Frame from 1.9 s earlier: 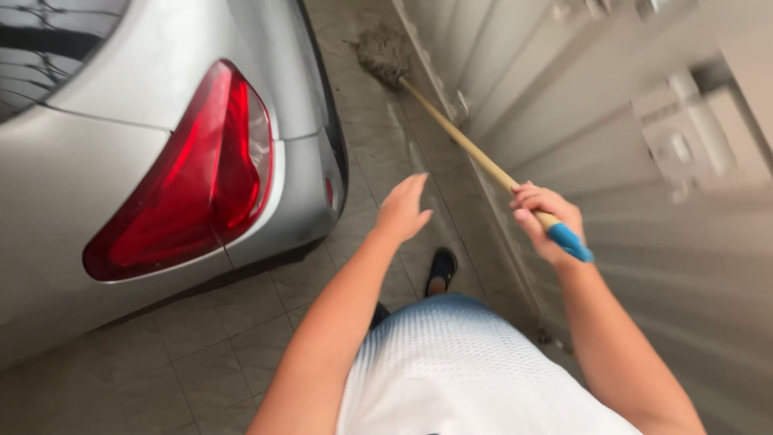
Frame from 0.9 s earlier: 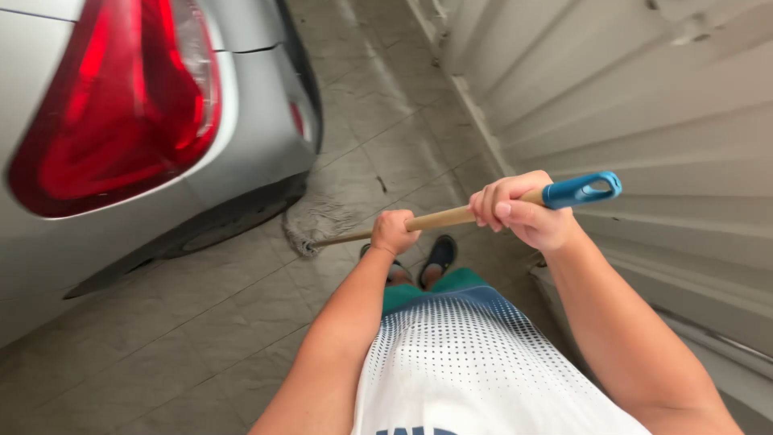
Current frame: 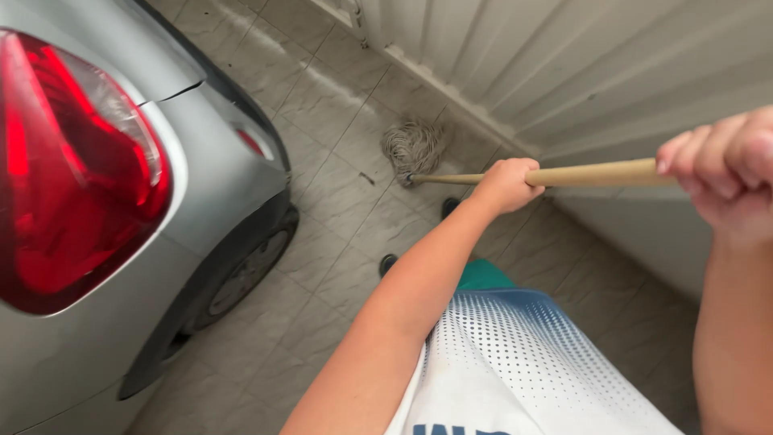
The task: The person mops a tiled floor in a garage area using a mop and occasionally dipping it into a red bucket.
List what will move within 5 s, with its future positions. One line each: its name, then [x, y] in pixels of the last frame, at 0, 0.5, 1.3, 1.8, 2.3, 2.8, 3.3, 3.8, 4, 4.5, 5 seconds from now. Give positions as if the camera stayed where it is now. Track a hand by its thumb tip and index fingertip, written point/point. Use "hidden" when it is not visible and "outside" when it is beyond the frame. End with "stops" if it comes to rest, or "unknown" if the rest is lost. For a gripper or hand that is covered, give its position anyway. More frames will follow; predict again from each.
string mop with wooden handle and blue tip: [531, 178] [416, 270] [639, 335] [628, 316] [473, 181] [631, 379] outside outside outside [562, 409] [599, 426]
left hand: [543, 188]/[532, 182] [418, 269]/[409, 267] [605, 301]/[599, 294] [610, 318]/[608, 311] [466, 187]/[462, 174] [582, 341]/[578, 330] outside outside outside [544, 386]/[537, 378] [553, 367]/[541, 361]
right hand: [756, 143]/[755, 183] [507, 260]/[505, 277] outside outside [512, 223]/[511, 228] outside outside outside outside outside outside

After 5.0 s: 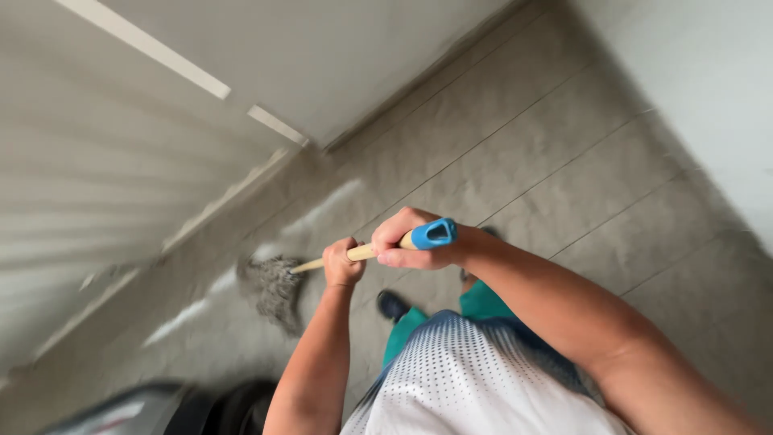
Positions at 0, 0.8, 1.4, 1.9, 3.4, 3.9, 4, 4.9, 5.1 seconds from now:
string mop with wooden handle and blue tip: [356, 254] [688, 57] [677, 130] [420, 279] outside [488, 305] [440, 327] outside outside
left hand: [364, 244]/[355, 252] [672, 103]/[673, 92] [665, 146]/[653, 141] [422, 271]/[414, 273] outside [489, 295]/[479, 291] [443, 318]/[431, 309] [769, 265]/[763, 260] outside
right hand: [386, 262]/[402, 259] [748, 91]/[744, 99] outside [460, 271]/[458, 275] outside [563, 303]/[558, 309] [494, 327]/[491, 328] outside outside

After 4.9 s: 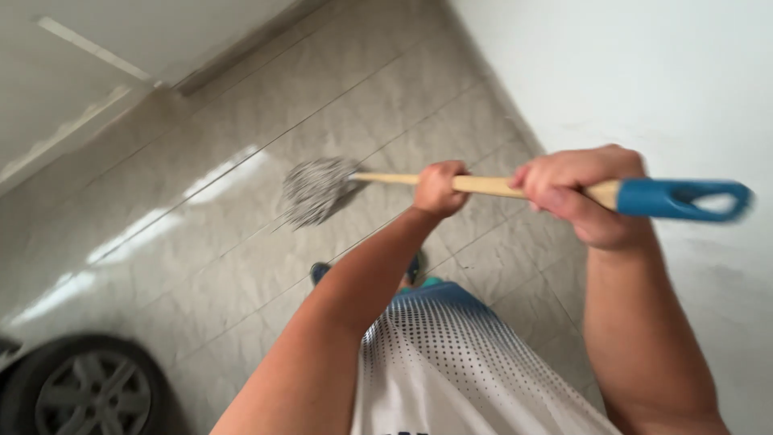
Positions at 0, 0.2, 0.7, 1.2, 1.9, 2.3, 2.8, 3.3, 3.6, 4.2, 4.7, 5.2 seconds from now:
string mop with wooden handle and blue tip: [465, 184] [543, 180] [589, 209] [344, 297] [83, 394] outside [150, 388] [340, 344] [530, 283] [653, 326] [419, 367] outside
left hand: [470, 182]/[467, 178] [549, 176]/[534, 172] [593, 215]/[588, 212] [370, 275]/[367, 270] [158, 332]/[150, 345] [71, 392]/[73, 389] [184, 340]/[202, 337] [369, 299]/[366, 288] [534, 260]/[523, 255] [650, 323]/[639, 303] [443, 336]/[436, 327] outside
right hand: [543, 192]/[543, 204] [601, 233]/[607, 236] [735, 226]/[705, 251] [374, 334]/[385, 336] [87, 414]/[97, 412] outside outside [333, 386]/[334, 376] [590, 318]/[589, 332] outside [497, 413]/[503, 421] outside

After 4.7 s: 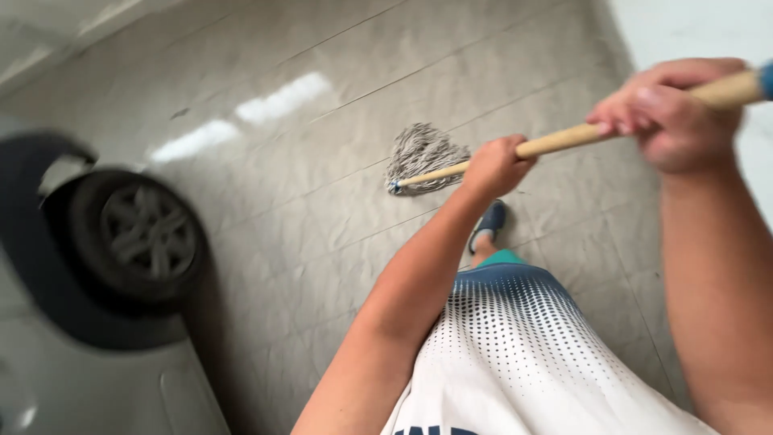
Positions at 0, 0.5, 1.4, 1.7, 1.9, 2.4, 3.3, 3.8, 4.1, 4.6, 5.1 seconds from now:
string mop with wooden handle and blue tip: [524, 150] [242, 260] [691, 154] [749, 168] outside [617, 171] [232, 364] [322, 278] [270, 291] [383, 276] [732, 287]
left hand: [538, 159]/[529, 154] [247, 242]/[245, 243] [672, 157]/[645, 157] [741, 178]/[739, 170] outside [636, 166]/[613, 173] [245, 324]/[258, 327] [345, 256]/[343, 256] [284, 278]/[280, 281] [401, 266]/[389, 270] [719, 277]/[694, 266]
right hand: [660, 88]/[651, 125] [204, 274]/[219, 276] outside outside outside [672, 138]/[679, 155] [225, 389]/[223, 388] [327, 295]/[333, 303] [274, 300]/[273, 304] [396, 285]/[404, 293] outside

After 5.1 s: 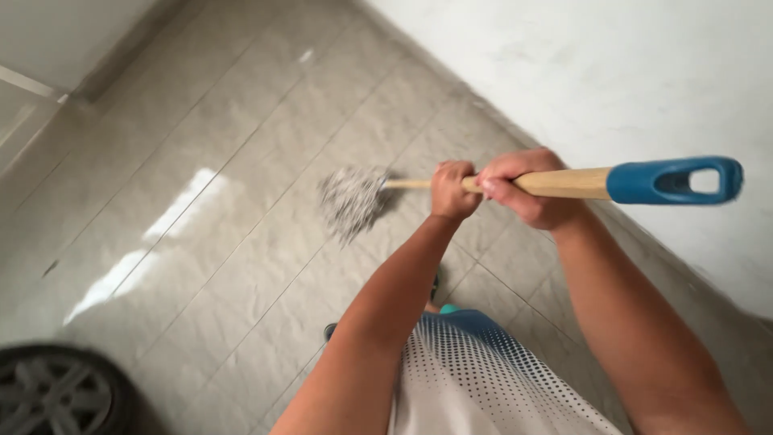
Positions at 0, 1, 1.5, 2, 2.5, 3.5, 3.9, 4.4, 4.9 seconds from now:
string mop with wooden handle and blue tip: [471, 184] [408, 286] outside [335, 428] [624, 289] [532, 374] outside outside outside
left hand: [488, 179]/[470, 179] [427, 277]/[420, 269] [293, 402]/[286, 404] [337, 384]/[333, 401] [600, 259]/[584, 262] [532, 352]/[523, 344] outside outside outside
right hand: [486, 184]/[485, 188] [414, 293]/[429, 297] outside outside [732, 335]/[731, 348] [576, 399]/[575, 406] outside outside outside

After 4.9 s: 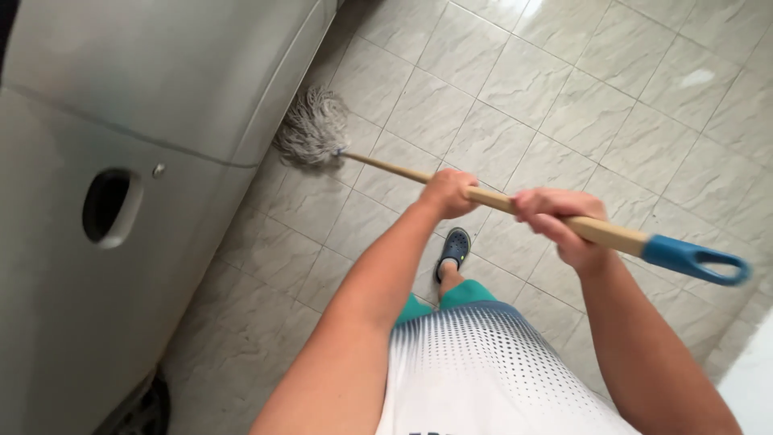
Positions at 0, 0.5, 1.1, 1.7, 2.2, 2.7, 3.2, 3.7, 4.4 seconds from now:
string mop with wooden handle and blue tip: [476, 195] [349, 233] [242, 303] [441, 232] [502, 266] [432, 271] [660, 416] outside outside
left hand: [481, 197]/[471, 194] [363, 225]/[363, 225] [261, 284]/[256, 294] [474, 212]/[459, 218] [510, 261]/[497, 249] [434, 260]/[422, 258] [626, 370]/[613, 360] outside outside
right hand: [538, 218]/[538, 230] [378, 240]/[385, 255] [245, 315]/[250, 310] [467, 286]/[467, 300] [539, 310]/[525, 310] [457, 270]/[457, 283] outside outside outside

